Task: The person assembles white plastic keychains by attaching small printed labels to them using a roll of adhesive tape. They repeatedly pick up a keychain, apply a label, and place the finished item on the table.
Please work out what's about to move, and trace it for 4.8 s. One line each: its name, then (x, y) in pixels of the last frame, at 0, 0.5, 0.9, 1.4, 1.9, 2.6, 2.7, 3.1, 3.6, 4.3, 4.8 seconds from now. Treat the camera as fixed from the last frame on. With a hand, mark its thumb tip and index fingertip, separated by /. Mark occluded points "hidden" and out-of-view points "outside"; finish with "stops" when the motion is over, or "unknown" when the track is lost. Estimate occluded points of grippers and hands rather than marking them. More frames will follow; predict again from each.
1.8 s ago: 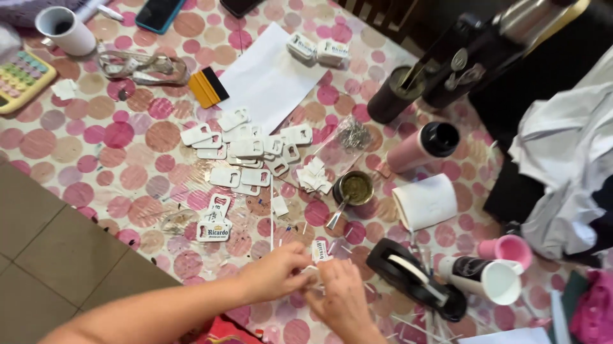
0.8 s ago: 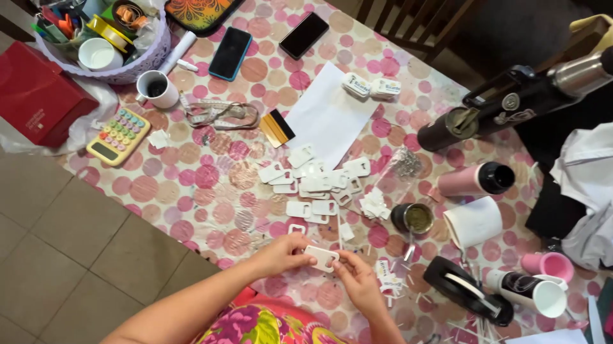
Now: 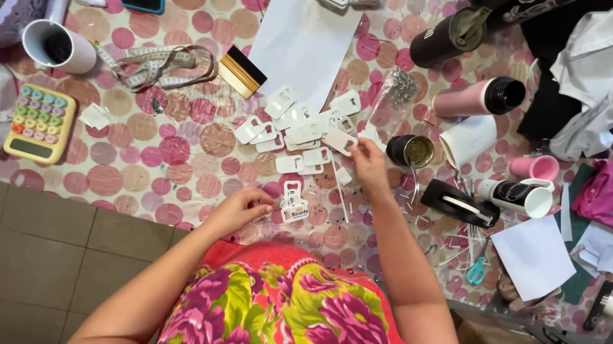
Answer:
blank white bottle-opener keychain: (339, 141) (305, 127) stops
stack of printed white keychains: (335, 3) (335, 3) outside outside (293, 108) (266, 148) (265, 150) (254, 163) (241, 169) (247, 189) (216, 182)
white keychain printed Ricardo: hidden hidden hidden hidden hidden (334, 157) (336, 158) (335, 164) (328, 168) (269, 202) (271, 198)
left hand: (270, 212)/(274, 205) (292, 106)/(291, 86) outside (315, 5)/outside (304, 129)/(305, 110) (278, 161)/(288, 140) (277, 163)/(284, 141) (265, 173)/(271, 153) (252, 177)/(262, 155) (253, 208)/(242, 183) (216, 193)/(199, 173)
right hand: (349, 151)/(351, 144) (323, 109)/(325, 98) (331, 122)/(331, 113) (346, 130)/(346, 122) (308, 131)/(320, 107) (334, 155)/(319, 144) (335, 156)/(317, 147) (336, 159)/(312, 157) (334, 157)/(300, 160) (275, 207)/(275, 197) (280, 202)/(281, 192)

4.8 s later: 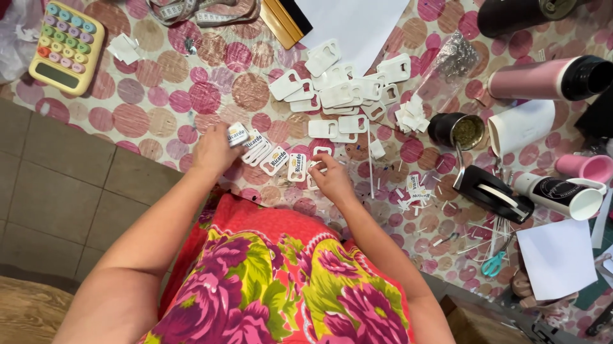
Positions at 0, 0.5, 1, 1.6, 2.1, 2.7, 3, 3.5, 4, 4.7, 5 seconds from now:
stack of printed white keychains: (246, 142) (255, 142) (259, 132) (259, 132) (259, 132) (259, 132) (259, 132) hidden hidden hidden hidden
thick stack of printed white keychains: outside outside outside outside outside (303, 138) (282, 142) (242, 132) (220, 126) (244, 135) (244, 135)
left hand: (245, 154)/(229, 130) (261, 154)/(262, 117) outside outside outside (306, 154)/(311, 128) (289, 156)/(290, 127) (238, 141)/(234, 111) (217, 135)/(211, 102) (305, 36)/outside outside
right hand: (310, 172)/(311, 162) (314, 167)/(315, 155) (359, 197)/(358, 194) stops

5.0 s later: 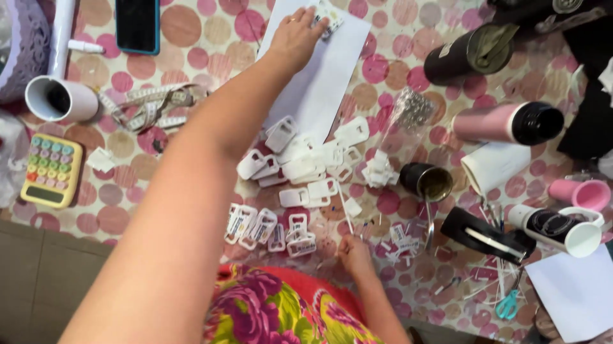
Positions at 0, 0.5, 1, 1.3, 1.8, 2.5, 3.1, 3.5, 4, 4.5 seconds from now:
small stack of printed white keychains: (327, 19) (328, 27) (234, 115) (155, 184) (148, 198) (158, 198) (159, 195) (162, 196) (161, 196) (168, 190)
left hand: (295, 47)/(327, 19) (328, 17)/(334, 11) (236, 132)/(232, 104) (166, 195)/(151, 170) (156, 206)/(142, 188) (161, 209)/(153, 190) (155, 207)/(143, 192) (162, 208)/(150, 191) (163, 212)/(148, 193) (169, 209)/(157, 191)

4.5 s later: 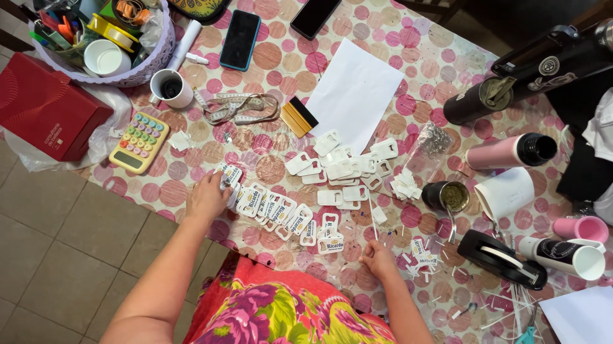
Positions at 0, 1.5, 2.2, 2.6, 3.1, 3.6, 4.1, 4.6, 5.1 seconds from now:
blank white bottle-opener keychain: hidden hidden hidden hidden hidden hidden (353, 260) (438, 265) (423, 251)
left hand: (230, 190)/(222, 174) (364, 287)/(370, 279) (366, 297)/(369, 286) (367, 296)/(363, 290) (360, 286)/(359, 281) (334, 247)/(337, 232) (355, 272)/(359, 252) (431, 270)/(442, 256) (418, 256)/(421, 245)
right hand: (358, 261)/(365, 255) (422, 317)/(423, 312) (418, 326)/(421, 321) (419, 319)/(421, 314) (429, 323)/(431, 319) (421, 325)/(423, 319) (433, 309)/(430, 296) (437, 266)/(438, 257) (416, 252)/(419, 246)

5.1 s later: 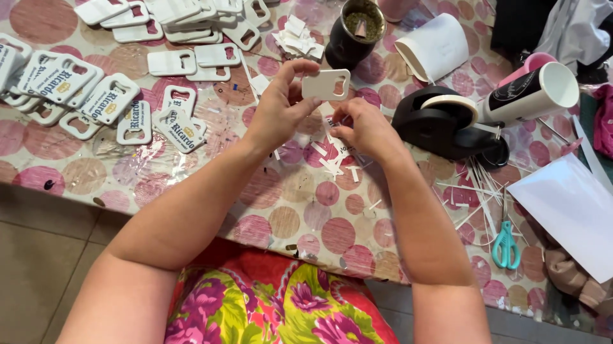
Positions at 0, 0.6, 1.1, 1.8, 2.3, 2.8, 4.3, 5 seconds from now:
blank white bottle-opener keychain: (326, 85) (324, 86) (325, 91) (347, 125) (354, 135) (358, 146) (351, 139) (355, 142)
small printed paper label: (332, 125) (340, 119) (338, 117) (361, 134) (348, 136) (357, 147) (364, 135) (350, 142)
left hand: (321, 101)/(318, 71) (319, 101)/(318, 73) (317, 108)/(317, 74) (340, 132)/(349, 119) (344, 141)/(349, 122) (347, 146)/(356, 131) (344, 153)/(351, 120) (349, 150)/(357, 126)
right hand: (331, 133)/(334, 122) (339, 117)/(344, 111) (358, 100)/(360, 93) (359, 143)/(361, 138) (334, 158)/(355, 135) (360, 147)/(369, 123) (380, 132)/(384, 128) (360, 140)/(364, 136)

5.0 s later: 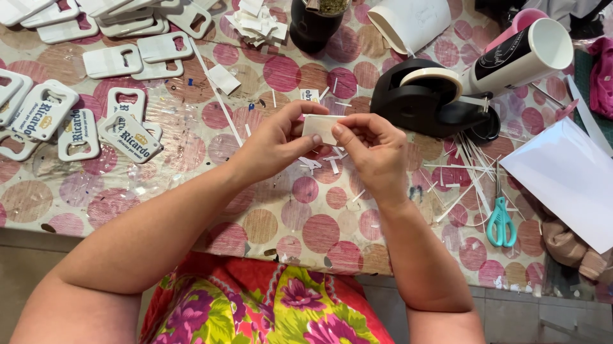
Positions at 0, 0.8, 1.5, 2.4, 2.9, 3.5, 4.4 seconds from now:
blank white bottle-opener keychain: (327, 129) (326, 127) (324, 128) (329, 133) (330, 132) (330, 131) (351, 139)
small printed paper label: (322, 129) (319, 127) (319, 128) (321, 132) (323, 132) (323, 131) (348, 136)
left hand: (321, 138)/(328, 110) (317, 133)/(325, 104) (317, 134)/(325, 107) (297, 114)/(319, 112) (315, 129)/(325, 118) (315, 128)/(324, 119) (338, 153)/(338, 154)
right hand: (331, 125)/(336, 121) (330, 136)/(351, 106) (348, 121)/(358, 103) (337, 130)/(355, 109) (336, 130)/(351, 112) (336, 130)/(349, 114) (408, 118)/(418, 95)

